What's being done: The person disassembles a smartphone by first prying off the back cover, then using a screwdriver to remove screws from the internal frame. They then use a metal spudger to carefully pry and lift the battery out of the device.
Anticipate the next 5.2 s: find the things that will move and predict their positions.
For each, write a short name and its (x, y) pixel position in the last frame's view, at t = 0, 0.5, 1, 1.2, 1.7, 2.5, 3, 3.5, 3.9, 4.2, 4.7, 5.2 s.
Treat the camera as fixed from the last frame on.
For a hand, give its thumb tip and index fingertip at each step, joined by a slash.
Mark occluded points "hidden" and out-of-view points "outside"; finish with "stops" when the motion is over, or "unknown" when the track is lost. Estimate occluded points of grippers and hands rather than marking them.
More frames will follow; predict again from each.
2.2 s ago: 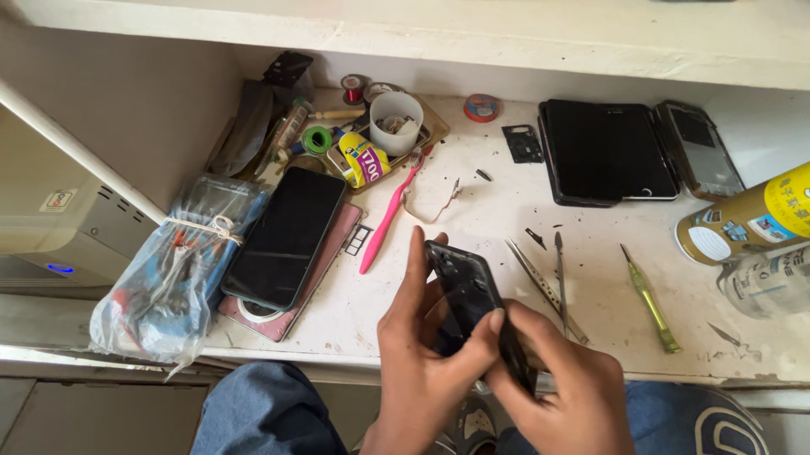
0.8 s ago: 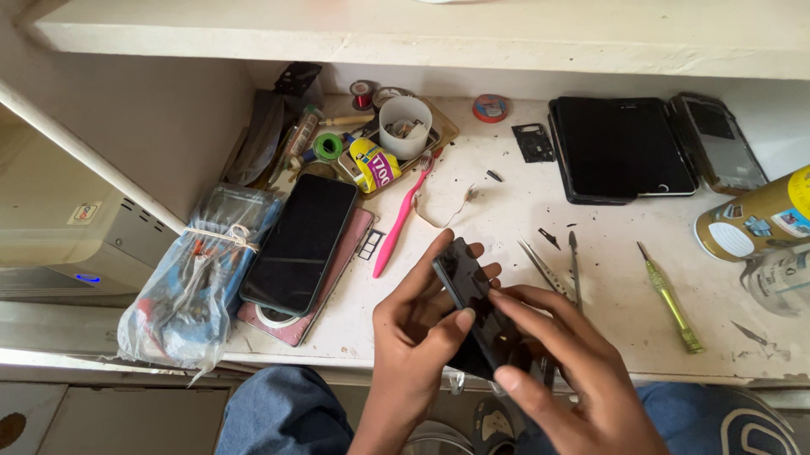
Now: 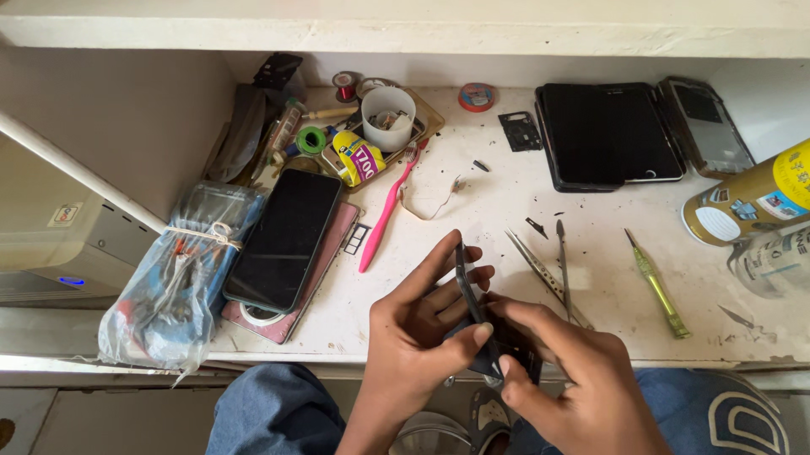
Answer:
black smartphone with yellow-edged battery: (485, 326) (489, 330) (491, 331) (495, 333) (502, 335) (507, 337) (507, 340) (504, 315) (510, 318) (531, 323) (528, 318) (547, 306)
black internal phone frame with metal plate: (481, 326) (485, 330) (488, 331) (492, 333) (500, 335) (503, 337) (503, 340) (496, 319) (491, 325) (524, 323) (510, 322) (524, 309)
left hand: (481, 330)/(457, 238) (483, 333)/(460, 240) (490, 336)/(463, 240) (493, 338)/(465, 240) (506, 344)/(475, 243) (517, 353)/(481, 244) (502, 343)/(474, 243) (488, 337)/(475, 248) (485, 345)/(480, 252) (497, 352)/(501, 260) (500, 344)/(502, 272) (514, 359)/(521, 267)
right hand: (504, 366)/(499, 302) (516, 384)/(501, 309) (518, 377)/(505, 312) (524, 376)/(508, 311) (528, 384)/(520, 321) (530, 380)/(534, 325) (526, 369)/(525, 315) (515, 385)/(520, 293) (535, 350)/(531, 290) (562, 315)/(533, 304) (558, 313)/(526, 293) (575, 306)/(550, 298)

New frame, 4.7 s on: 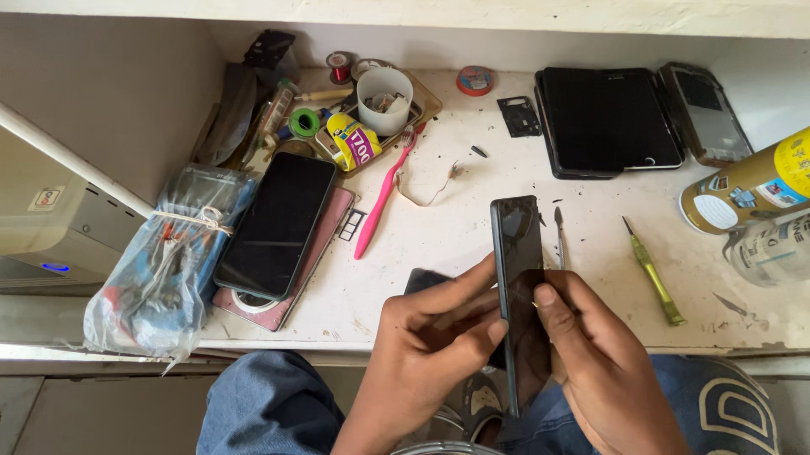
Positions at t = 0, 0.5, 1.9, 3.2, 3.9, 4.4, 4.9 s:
black smartphone with yellow-edged battery: (523, 303) (542, 292) (610, 299) (533, 328) (531, 346) (523, 332) (513, 349)
black internal phone frame with metal plate: (505, 307) (519, 294) (608, 299) (529, 328) (529, 346) (519, 332) (508, 349)
left hand: (495, 329)/(498, 257) (509, 344)/(517, 252) (532, 351)/(524, 284) (537, 342)/(525, 289) (510, 340)/(513, 305) (527, 330)/(501, 302) (512, 331)/(486, 307)
right hand: (552, 299)/(521, 279) (569, 292)/(544, 284) (632, 321)/(546, 299) (533, 386)/(533, 327) (542, 375)/(522, 347) (544, 346)/(523, 357) (507, 318)/(490, 340)

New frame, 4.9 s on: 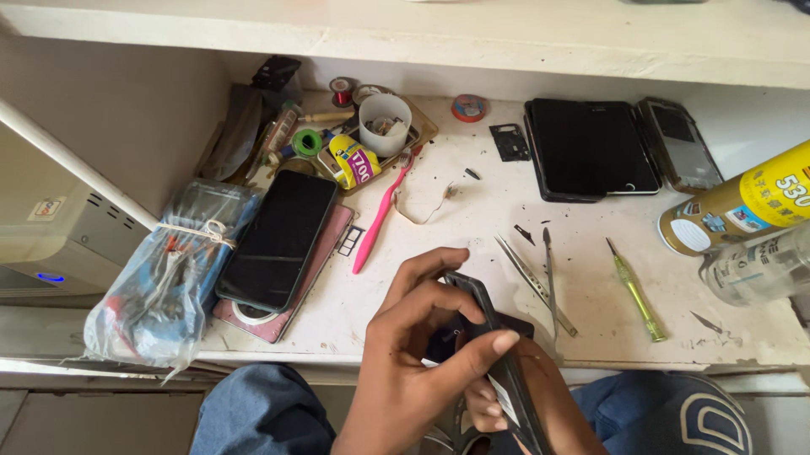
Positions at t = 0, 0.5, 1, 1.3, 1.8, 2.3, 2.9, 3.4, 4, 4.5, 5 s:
black smartphone with yellow-edged battery: (504, 364) (505, 369) (508, 368) (515, 341) (519, 332) (514, 332) (502, 345) (493, 343) (486, 350) (509, 364) (503, 380)
black internal phone frame with metal plate: (499, 364) (500, 369) (503, 368) (505, 341) (505, 334) (501, 334) (490, 348) (473, 349) hidden hidden hidden
left hand: (503, 344)/(477, 322) (497, 355)/(479, 329) (499, 345)/(473, 323) (506, 360)/(492, 295) (506, 352)/(500, 292) (499, 345)/(494, 300) (487, 343)/(481, 308) (464, 333)/(462, 321) (448, 324)/(456, 325) (447, 371)/(469, 325) (455, 350)/(460, 336)
right hand: (498, 334)/(480, 356) (488, 342)/(470, 344) (498, 331)/(475, 338) (535, 306)/(507, 326) (549, 305)/(523, 323) (543, 309)/(515, 328) (531, 312)/(502, 332) (530, 322)/(508, 330) (531, 331)/(508, 327) (548, 330)/(542, 331) (535, 346)/(535, 344)

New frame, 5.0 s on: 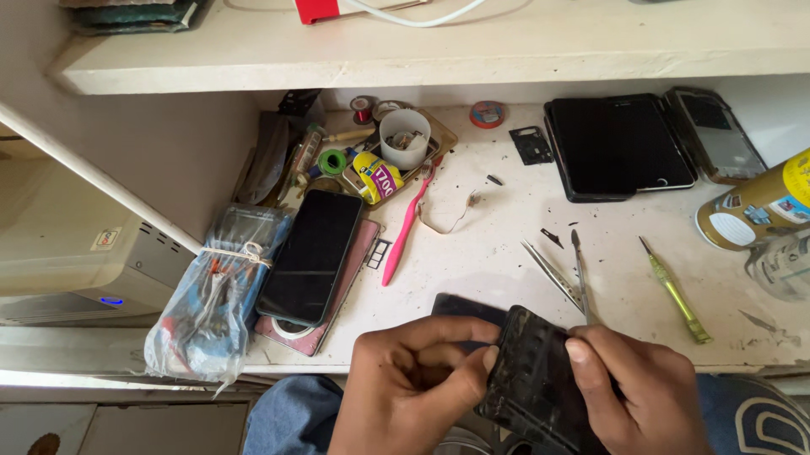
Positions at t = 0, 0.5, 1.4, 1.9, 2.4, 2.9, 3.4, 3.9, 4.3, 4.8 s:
black smartphone with yellow-edged battery: (542, 385) (494, 408) (534, 420) (528, 436) (523, 427) (529, 434) (522, 423) (537, 419) (513, 410) (564, 373)
black internal phone frame with metal plate: hidden hidden hidden hidden hidden hidden hidden (508, 427) (495, 412) (475, 384)
left hand: (489, 357)/(494, 342) (467, 326)/(481, 349) (509, 415)/(525, 327) (535, 404)/(558, 347) (519, 378)/(562, 347) (537, 381)/(570, 362) (527, 357)/(553, 352) (523, 346)/(556, 349) (505, 328)/(497, 312) (425, 298)/(467, 288)
right hand: (574, 350)/(573, 347) (526, 376)/(528, 364) (526, 404)/(512, 355) (551, 346)/(553, 368) (576, 325)/(569, 364) (559, 321)/(567, 360) (540, 330)/(553, 352) (552, 313)/(567, 345) (528, 339)/(513, 322) (607, 292)/(549, 278)

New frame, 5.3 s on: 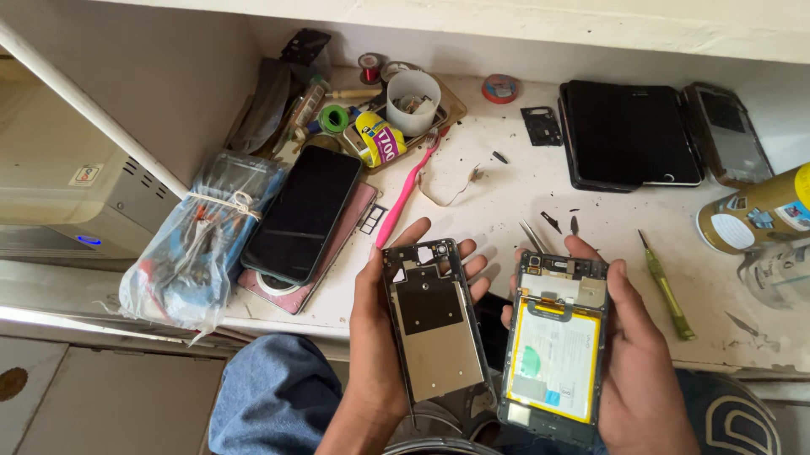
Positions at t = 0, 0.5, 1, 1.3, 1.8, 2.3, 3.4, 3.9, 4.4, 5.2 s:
black smartphone with yellow-edged battery: (554, 350) (563, 334) (562, 326) (568, 323) (557, 327) (557, 318) (531, 278) (534, 278) stops
black internal phone frame with metal plate: (433, 322) (437, 312) (447, 295) stops
left hand: (373, 250)/(430, 223) (431, 259)/(436, 254) (447, 252)/(415, 210) (471, 271)/(432, 205) (489, 318)/(478, 294) (584, 355)/(527, 304) (575, 311)/(520, 280) (573, 314)/(520, 281) (576, 319)/(510, 287) (581, 319)/(511, 298)
right hand: (621, 266)/(563, 240) (620, 266)/(568, 240) (621, 267)/(576, 240) (625, 262)/(580, 235) (618, 262)/(571, 240) (630, 252)/(580, 227) (605, 295)/(589, 280) (593, 298)/(592, 275) (594, 304)/(581, 280) (592, 308)/(596, 277)

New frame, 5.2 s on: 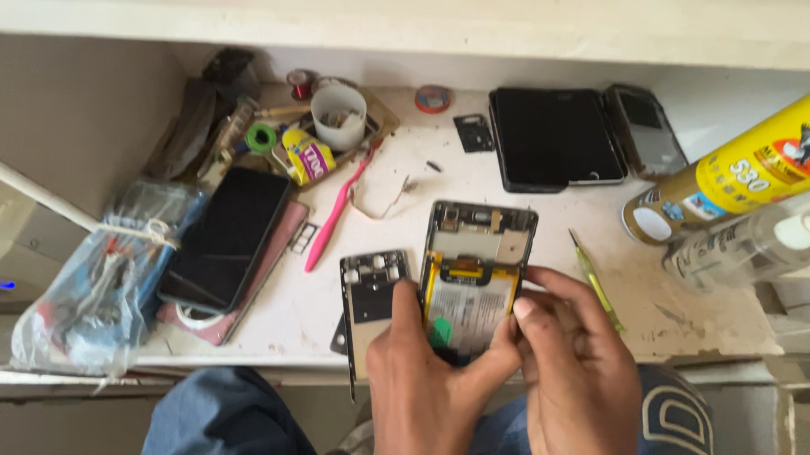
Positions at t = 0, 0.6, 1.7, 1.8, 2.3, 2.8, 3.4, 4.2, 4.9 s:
black smartphone with yellow-edged battery: (472, 291) (447, 293) (460, 293) (462, 292) (463, 298) (467, 299) (477, 298) (487, 303) (472, 299)
left hand: (511, 325)/(446, 309) (488, 322)/(426, 289) (499, 333)/(440, 291) (499, 335)/(439, 292) (505, 338)/(444, 289) (509, 344)/(445, 289) (518, 344)/(454, 292) (522, 349)/(455, 297) (512, 339)/(455, 290)
right hand: (529, 311)/(532, 280) (509, 309)/(497, 297) (518, 312)/(507, 299) (519, 311)/(507, 297) (525, 311)/(511, 305) (529, 307)/(520, 304) (539, 303)/(538, 301) (551, 295)/(544, 288) (533, 299)/(533, 288)

